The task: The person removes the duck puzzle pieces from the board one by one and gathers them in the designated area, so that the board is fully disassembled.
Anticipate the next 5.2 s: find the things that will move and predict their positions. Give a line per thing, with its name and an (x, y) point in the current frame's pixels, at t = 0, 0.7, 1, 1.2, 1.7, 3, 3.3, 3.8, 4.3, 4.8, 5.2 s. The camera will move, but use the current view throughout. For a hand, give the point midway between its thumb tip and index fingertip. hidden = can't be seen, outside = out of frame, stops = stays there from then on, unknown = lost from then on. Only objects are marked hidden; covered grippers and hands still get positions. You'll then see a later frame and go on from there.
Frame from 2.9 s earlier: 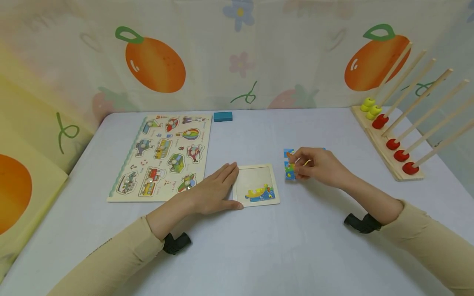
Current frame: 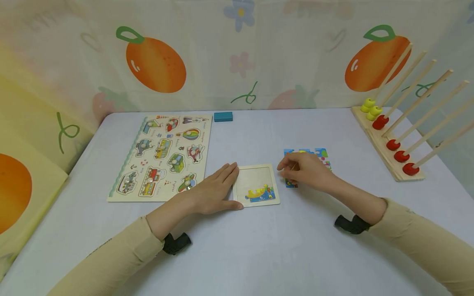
yellow duck belly puzzle piece: (256, 195) (256, 195) (256, 195) (256, 195) (255, 195) (254, 195) (254, 195) (255, 195) (257, 190) (269, 182) (287, 174)
right hand: (276, 173) (257, 183) (252, 187) (249, 190) (249, 194) (250, 196) (250, 196) (249, 193) (251, 186) (264, 178) (283, 171)

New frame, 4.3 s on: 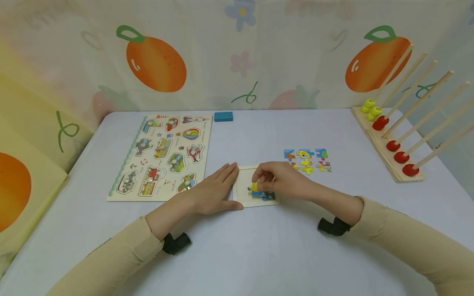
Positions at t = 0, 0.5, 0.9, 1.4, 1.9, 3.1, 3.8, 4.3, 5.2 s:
yellow duck belly puzzle piece: (257, 190) (269, 182) (287, 174) (303, 172) (310, 178) (310, 181) stops
right hand: (251, 186) (264, 179) (283, 171) (299, 170) (303, 175) (302, 177) (287, 174) (271, 182) (260, 193)

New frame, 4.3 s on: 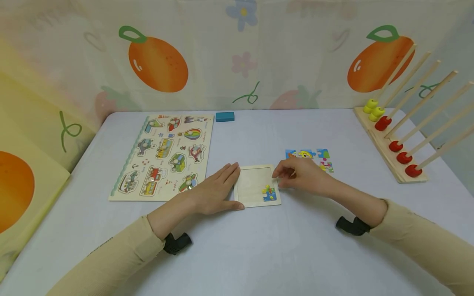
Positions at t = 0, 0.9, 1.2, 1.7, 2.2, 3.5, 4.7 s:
blue and yellow corner puzzle piece: (270, 194) (269, 193) (269, 194) (269, 193) (269, 193) (290, 174) (325, 174)
right hand: (272, 182) (261, 193) (262, 194) (261, 194) (261, 196) (283, 172) (319, 172)

